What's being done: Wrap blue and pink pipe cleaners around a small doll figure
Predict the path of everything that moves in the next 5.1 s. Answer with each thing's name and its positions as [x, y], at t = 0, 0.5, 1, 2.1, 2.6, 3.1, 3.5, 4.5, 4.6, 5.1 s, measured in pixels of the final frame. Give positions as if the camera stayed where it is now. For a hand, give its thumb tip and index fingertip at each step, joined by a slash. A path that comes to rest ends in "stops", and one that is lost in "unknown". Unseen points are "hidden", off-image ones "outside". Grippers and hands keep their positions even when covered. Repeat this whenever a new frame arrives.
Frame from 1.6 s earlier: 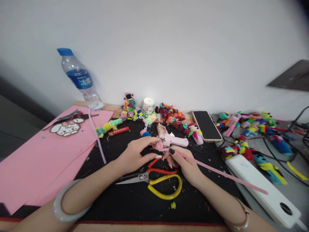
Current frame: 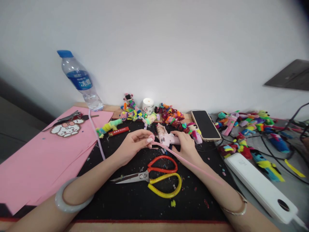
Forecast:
pink pipe cleaner with coiled end: [194, 167] [179, 179] [185, 180] [181, 180] [179, 181] [177, 182] [176, 182] [178, 184] [181, 184] [184, 181]
pale pink hot glue gun: [168, 138] [179, 139] [174, 142] [174, 142] [174, 141] [176, 140] [176, 140] [169, 133] [168, 134] [164, 140]
right hand: [174, 146]/[172, 134] [172, 144]/[175, 142] [171, 149]/[173, 147] [171, 148]/[172, 146] [171, 148]/[171, 140] [171, 147]/[169, 140] [171, 147]/[168, 138] [175, 142]/[173, 131] [176, 142]/[172, 131] [168, 153]/[165, 137]

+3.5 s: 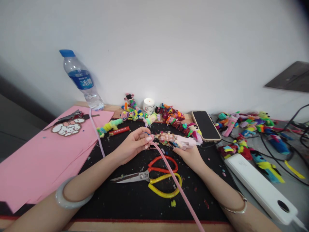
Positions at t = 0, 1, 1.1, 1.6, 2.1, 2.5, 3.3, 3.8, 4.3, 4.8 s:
pink pipe cleaner with coiled end: [177, 182] [179, 184] [182, 184] [185, 181] [197, 187] [201, 185] [204, 187] stops
pale pink hot glue gun: [176, 140] [170, 133] [169, 134] [165, 140] [168, 141] stops
left hand: [152, 138]/[151, 134] [152, 137]/[152, 134] [152, 137]/[152, 134] [153, 138]/[152, 134] [158, 145]/[155, 142] [158, 147]/[153, 146] [159, 152]/[154, 153] [159, 157]/[154, 155] stops
right hand: [171, 147]/[169, 138] [175, 142]/[173, 131] [176, 142]/[172, 131] [169, 153]/[166, 137] [168, 154]/[166, 157] stops

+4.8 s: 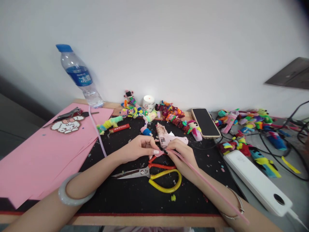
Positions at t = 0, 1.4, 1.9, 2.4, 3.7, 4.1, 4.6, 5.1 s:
pink pipe cleaner with coiled end: [205, 181] [200, 144] [179, 132] [195, 139] [193, 138] [192, 138] [193, 141] [198, 142]
left hand: [160, 153]/[156, 152] [159, 160]/[157, 159] [160, 160]/[158, 160] [160, 147]/[158, 151] [162, 152]/[160, 147] [162, 150]/[159, 144] [160, 147]/[159, 143] [159, 148]/[159, 134]
right hand: [168, 151]/[166, 153] [164, 155]/[162, 157] [163, 154]/[164, 156] [168, 148]/[169, 150] [170, 146]/[169, 147] [169, 145]/[169, 149] [169, 146]/[170, 152] [171, 144]/[171, 150]

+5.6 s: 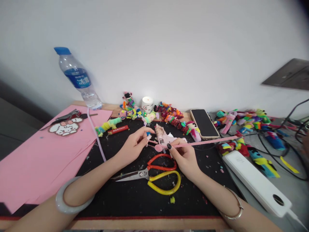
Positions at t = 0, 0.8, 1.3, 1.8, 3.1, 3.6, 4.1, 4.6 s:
pink pipe cleaner with coiled end: [196, 143] [193, 142] [193, 142] [193, 143] [167, 118] [173, 123] stops
pale pink hot glue gun: [167, 138] [167, 138] [167, 138] [167, 138] [173, 138] [172, 140] stops
left hand: [150, 137]/[154, 133] [159, 150]/[160, 143] [159, 148]/[158, 141] [159, 146]/[158, 143] [144, 128]/[142, 124] [148, 132]/[147, 129] stops
right hand: [169, 145]/[170, 152] [169, 145]/[171, 152] [169, 145]/[171, 153] [167, 146]/[169, 154] [172, 143]/[170, 137] [169, 145]/[168, 140] stops

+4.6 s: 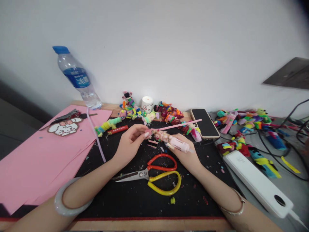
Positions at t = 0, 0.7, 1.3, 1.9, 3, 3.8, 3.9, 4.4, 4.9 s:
pink pipe cleaner with coiled end: [174, 126] [174, 127] [172, 127] [172, 128] hidden [172, 126] [172, 126] [172, 125] [167, 120]

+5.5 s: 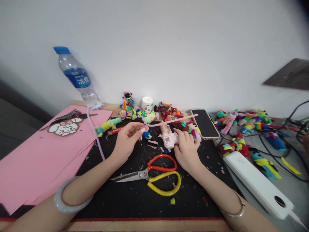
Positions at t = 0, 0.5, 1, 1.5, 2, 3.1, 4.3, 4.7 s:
pink pipe cleaner with coiled end: [170, 121] [190, 140] [200, 158] [200, 157] [201, 161] [200, 161] [202, 156] [202, 153]
left hand: [146, 129]/[144, 127] [154, 140]/[154, 138] [156, 142]/[157, 140] [156, 142]/[156, 141] [156, 142]/[156, 140] [158, 145]/[157, 140] [159, 148]/[159, 142] [160, 151]/[160, 145]
right hand: [178, 144]/[174, 131] [178, 141]/[174, 138] [170, 147]/[164, 145] [170, 148]/[164, 146] [169, 149]/[165, 151] [167, 152]/[163, 153] [169, 149]/[166, 151] [168, 149]/[166, 151]

